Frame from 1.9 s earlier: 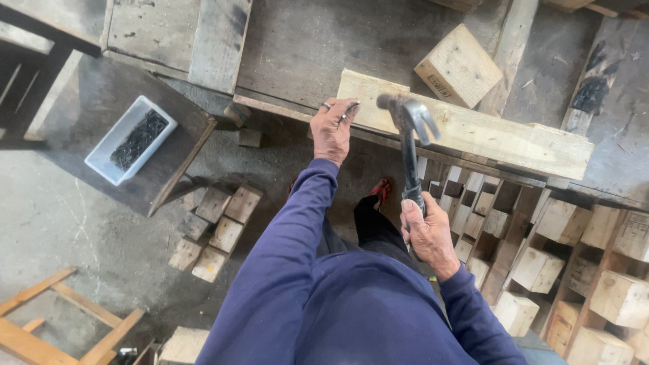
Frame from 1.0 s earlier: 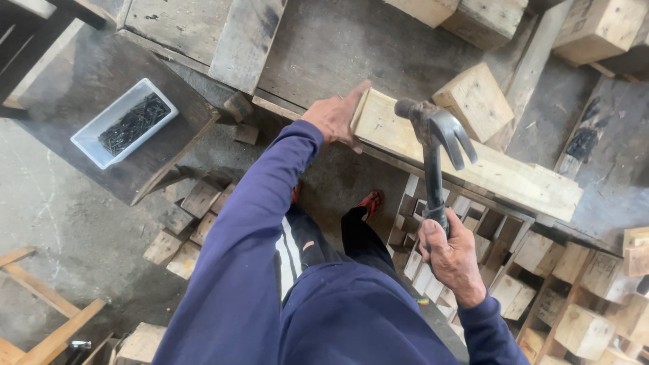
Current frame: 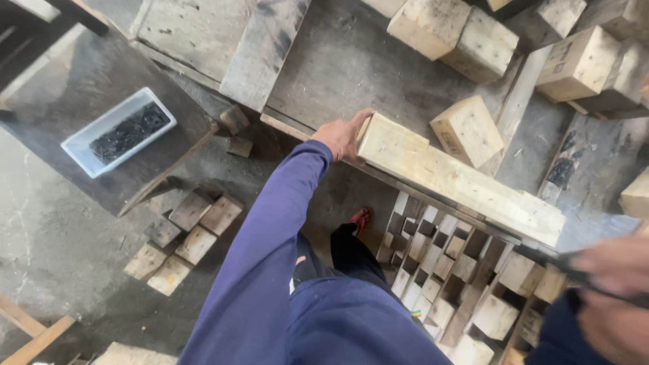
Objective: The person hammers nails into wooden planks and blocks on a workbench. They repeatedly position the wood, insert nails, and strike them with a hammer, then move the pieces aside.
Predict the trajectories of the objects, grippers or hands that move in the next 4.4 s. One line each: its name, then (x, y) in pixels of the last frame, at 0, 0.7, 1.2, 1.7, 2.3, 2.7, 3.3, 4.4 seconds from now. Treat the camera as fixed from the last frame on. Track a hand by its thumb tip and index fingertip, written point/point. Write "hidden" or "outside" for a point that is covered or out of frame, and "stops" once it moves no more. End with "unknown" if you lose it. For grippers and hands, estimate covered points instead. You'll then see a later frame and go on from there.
claw hammer with black grip: (588, 274) (560, 236) (541, 212) (387, 210) (554, 264) (548, 244) (539, 257) (539, 257)
long pale plank with end blocks: (461, 180) (459, 184) (460, 185) (451, 193) (431, 198) (439, 198) (452, 178) (447, 201)
left hand: (359, 165)/(371, 109) (357, 167)/(369, 110) (352, 167)/(366, 112) (344, 167)/(356, 114) (376, 226)/(382, 228) (415, 196)/(411, 208) (435, 162)/(425, 176) (416, 190)/(399, 201)
right hand: (619, 277)/(596, 247) (578, 301)/(549, 272) (479, 262)/(465, 237) (393, 252)/(389, 262) (538, 278)/(533, 281) (517, 266)/(522, 261) (426, 207)/(445, 198) (420, 224)/(444, 199)

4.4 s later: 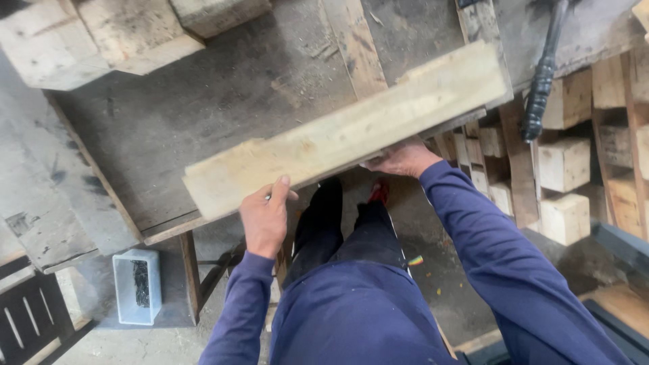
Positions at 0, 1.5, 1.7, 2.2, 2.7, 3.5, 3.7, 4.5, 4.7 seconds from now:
long pale plank with end blocks: (350, 132) (338, 124) (338, 123) (345, 122) (348, 118) (346, 122) (347, 121) (338, 129) (336, 131)
pale wooden block with stamp: hidden (335, 111) (329, 103) (326, 98) (323, 111) (328, 111) (328, 124) stops
handful of dark nails: (270, 197) hidden hidden hidden (247, 136) hidden hidden hidden hidden
left hand: (287, 172)/(292, 189) (314, 168)/(289, 121) (316, 171)/(289, 125) (317, 171)/(290, 121) (259, 125)/(251, 122) (318, 181)/(283, 120) (311, 173)/(283, 134) (302, 180)/(276, 142) (300, 183)/(272, 141)
right hand: (363, 162)/(365, 115) (376, 176)/(384, 139) (369, 171)/(380, 128) (360, 161)/(374, 121) (319, 232)/(313, 200) (289, 204)/(288, 180) (343, 189)/(347, 177) (406, 141)/(401, 147) (403, 143)/(398, 148)

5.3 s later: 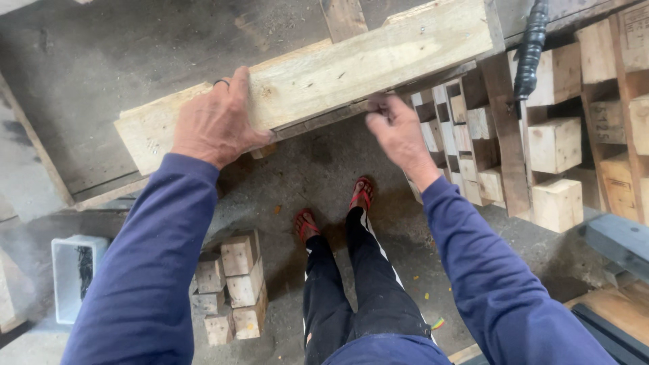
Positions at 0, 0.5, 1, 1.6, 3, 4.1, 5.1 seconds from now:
left hand: (270, 135)/(238, 69) (264, 128)/(239, 78) (266, 128)/(240, 75) (203, 72)/(193, 58) (227, 67)/(224, 65) (283, 127)/(256, 88) (280, 124)/(256, 87)
right hand: (365, 118)/(369, 101) (323, 122)/(335, 58) (332, 120)/(338, 82) (338, 145)/(360, 90) (261, 174)/(257, 146) (329, 119)/(347, 91) (325, 128)/(335, 45)

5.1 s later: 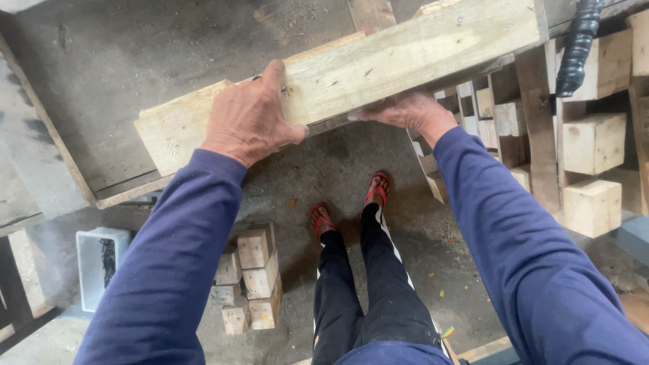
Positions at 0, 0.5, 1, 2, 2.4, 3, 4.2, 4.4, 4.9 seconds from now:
claw hammer with black grip: (582, 28) (582, 28) (582, 28) (582, 28) (582, 28) (582, 28) (436, 145) (437, 145) (437, 138)
long pale plank with end blocks: (340, 77) (340, 78) (337, 84) (336, 81) (331, 81) stops
pale wooden block with stamp: (327, 48) (328, 47) (322, 48) (307, 54) (312, 48) (322, 29) stops
handful of dark nails: hidden hidden (239, 79) (229, 66) (236, 62) hidden (366, 66) (364, 69) (365, 76)
left hand: (300, 121)/(277, 82) (300, 126)/(276, 76) (254, 74)/(240, 63) (231, 65)/(241, 60) (240, 63)/(247, 57) (232, 64)/(234, 59) (384, 64)/(382, 56) (382, 71)/(381, 64) (384, 78)/(381, 75)
right hand: (347, 125)/(360, 36) (358, 118)/(354, 53) (365, 135)/(388, 93) (265, 182)/(272, 134) (269, 166)/(278, 130) (536, 115)/(534, 101) (435, 203)/(428, 191) (434, 190)/(426, 184) (442, 199)/(435, 201)

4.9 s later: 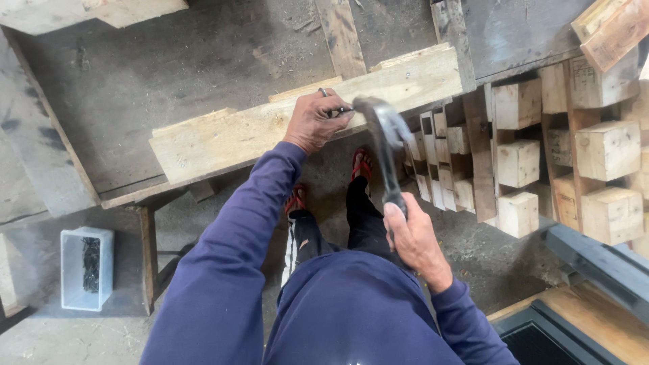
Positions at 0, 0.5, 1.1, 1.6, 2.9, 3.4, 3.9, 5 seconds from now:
claw hammer with black grip: (388, 162) (428, 180) (459, 148) (415, 157) (377, 162) (386, 164) (358, 145) (517, 239)
handful of dark nails: (337, 112) (294, 86) (299, 82) (295, 75) (269, 70) (283, 96) (291, 99) (230, 88)
left hand: (351, 114)/(349, 111) (301, 68)/(304, 50) (301, 68)/(297, 45) (300, 62)/(297, 45) (289, 59)/(292, 61) (298, 91)/(296, 83) (304, 96)/(301, 88) (227, 78)/(224, 68)
right hand: (390, 208)/(386, 209) (419, 227)/(409, 217) (442, 206)/(431, 202) (418, 207)/(413, 210) (378, 194)/(381, 203) (375, 199)/(376, 196) (361, 190)/(361, 190) (489, 223)/(450, 189)

